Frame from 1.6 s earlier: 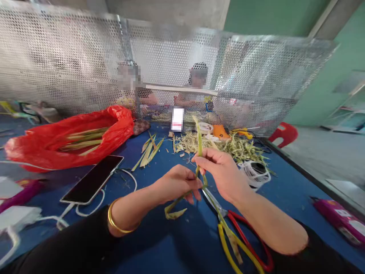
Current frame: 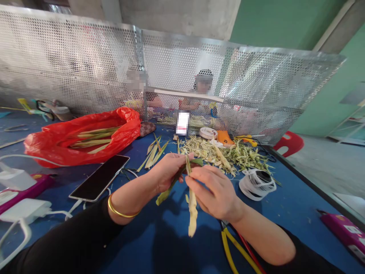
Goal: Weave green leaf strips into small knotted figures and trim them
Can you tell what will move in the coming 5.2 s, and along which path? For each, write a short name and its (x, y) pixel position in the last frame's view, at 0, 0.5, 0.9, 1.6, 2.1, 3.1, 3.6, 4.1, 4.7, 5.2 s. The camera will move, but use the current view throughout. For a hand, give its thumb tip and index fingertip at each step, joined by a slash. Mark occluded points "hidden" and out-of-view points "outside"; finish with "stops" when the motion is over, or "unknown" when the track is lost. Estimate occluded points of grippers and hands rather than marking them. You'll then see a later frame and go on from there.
green leaf strip weaving: (187, 163) (184, 162) (189, 159) (187, 164) (194, 160) (193, 162) (192, 160) (193, 160) (191, 159) (190, 163)
left hand: (196, 155)/(197, 165) (187, 153)/(194, 157) (190, 152)/(195, 158) (192, 156)/(198, 158) (192, 155)/(201, 162) (194, 159)/(201, 166) (191, 157)/(199, 164) (192, 158)/(200, 165) (189, 157)/(196, 161) (192, 157)/(195, 163)
right hand: (194, 184)/(186, 184) (191, 183)/(182, 175) (204, 170)/(203, 169) (189, 179)/(184, 182) (208, 157)/(208, 162) (202, 164)/(199, 164) (202, 161)/(200, 162) (199, 166)/(200, 169) (202, 172)/(195, 152) (200, 173)/(193, 164)

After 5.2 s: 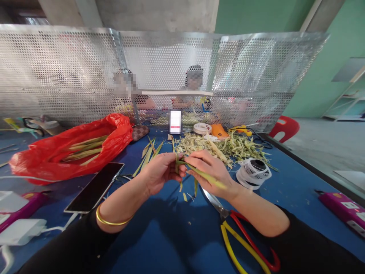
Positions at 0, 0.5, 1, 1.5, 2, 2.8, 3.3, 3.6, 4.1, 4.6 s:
green leaf strip weaving: (181, 162) (186, 160) (187, 164) (182, 161) (191, 167) (193, 162) (192, 162) (185, 158) (184, 162) (188, 165)
left hand: (184, 155)/(186, 162) (184, 154)/(189, 156) (187, 158)/(194, 163) (182, 151)/(187, 158) (194, 166)/(198, 176) (199, 172)/(199, 166) (196, 167)/(194, 162) (186, 158)/(184, 156) (188, 159)/(187, 158) (192, 163)/(185, 164)
right hand: (191, 171)/(183, 163) (191, 157)/(196, 168) (187, 159)/(190, 172) (193, 170)/(185, 168) (194, 159)/(201, 167) (194, 156)/(201, 165) (194, 156)/(197, 163) (195, 164)/(193, 157) (203, 150)/(198, 153) (211, 141)/(204, 145)

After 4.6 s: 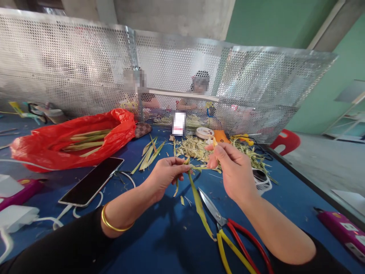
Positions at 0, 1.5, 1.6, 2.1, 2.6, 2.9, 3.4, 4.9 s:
green leaf strip weaving: (189, 167) (192, 167) (191, 167) (196, 173) (205, 195) (206, 193) (202, 185) (181, 162)
left hand: (193, 166)/(186, 166) (197, 171)/(195, 171) (195, 172)/(195, 171) (197, 180)/(197, 180) (202, 197)/(205, 199) (207, 199)/(208, 203) (206, 189)/(201, 193) (184, 158)/(181, 158)
right hand: (216, 146)/(208, 150) (193, 165)/(193, 162) (192, 166)/(191, 166) (197, 163)/(197, 169) (200, 157)/(203, 165) (216, 144)/(215, 149) (222, 143)/(221, 146) (192, 172)/(192, 174)

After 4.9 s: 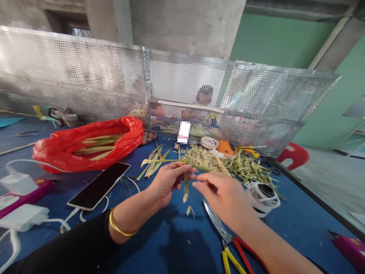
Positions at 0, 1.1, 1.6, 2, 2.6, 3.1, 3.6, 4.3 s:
green leaf strip weaving: (188, 170) (187, 174) (188, 171) (192, 176) (193, 174) (208, 191) (212, 202) (198, 180)
left hand: (191, 167)/(188, 167) (191, 170)/(190, 169) (189, 160)/(192, 169) (197, 173)/(195, 178) (198, 171)/(194, 173) (212, 195)/(211, 208) (215, 209)/(213, 220) (202, 173)/(202, 184)
right hand: (199, 182)/(198, 184) (183, 194)/(188, 209) (199, 174)/(198, 177) (200, 178)/(198, 187) (206, 178)/(206, 186) (198, 177)/(203, 183) (204, 170)/(209, 179) (203, 170)/(201, 175)

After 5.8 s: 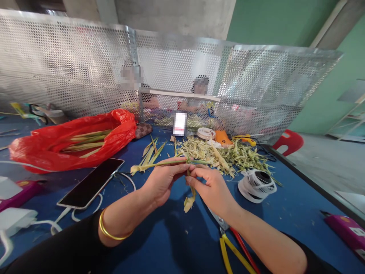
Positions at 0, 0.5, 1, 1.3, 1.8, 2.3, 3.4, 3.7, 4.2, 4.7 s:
green leaf strip weaving: (188, 167) (188, 167) (195, 178) (200, 186) (203, 193) (197, 178) (190, 168) (186, 166) (200, 153) (196, 164)
left hand: (191, 167)/(187, 162) (191, 161)/(186, 165) (204, 176)/(202, 187) (211, 195)/(210, 204) (211, 190)/(211, 203) (198, 173)/(200, 181) (194, 163)/(194, 167) (191, 162)/(191, 163) (188, 156)/(192, 151) (195, 167)/(200, 160)
right hand: (187, 177)/(193, 188) (193, 171)/(197, 181) (199, 166)/(196, 163) (190, 172)/(198, 179) (195, 163)/(198, 173) (205, 178)/(202, 178) (198, 174)/(204, 181) (201, 177)/(207, 184) (216, 154)/(212, 155) (209, 161)/(205, 160)

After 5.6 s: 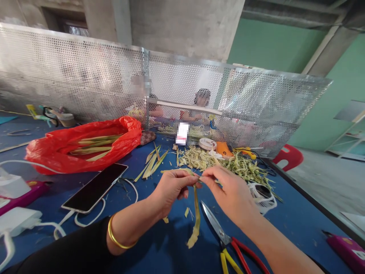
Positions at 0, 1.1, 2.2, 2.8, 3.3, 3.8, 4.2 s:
green leaf strip weaving: (196, 180) (183, 180) (192, 179) (191, 177) (189, 172) (199, 182) (187, 176)
left hand: (199, 177)/(198, 185) (191, 172)/(189, 179) (195, 172)/(196, 180) (194, 173)/(193, 172) (192, 175)/(194, 174) (203, 191)/(204, 191) (193, 176)/(192, 177)
right hand: (205, 177)/(203, 181) (186, 205)/(180, 197) (203, 171)/(202, 178) (200, 174)/(201, 179) (200, 183)/(191, 180) (204, 172)/(204, 179) (201, 179)/(201, 179)

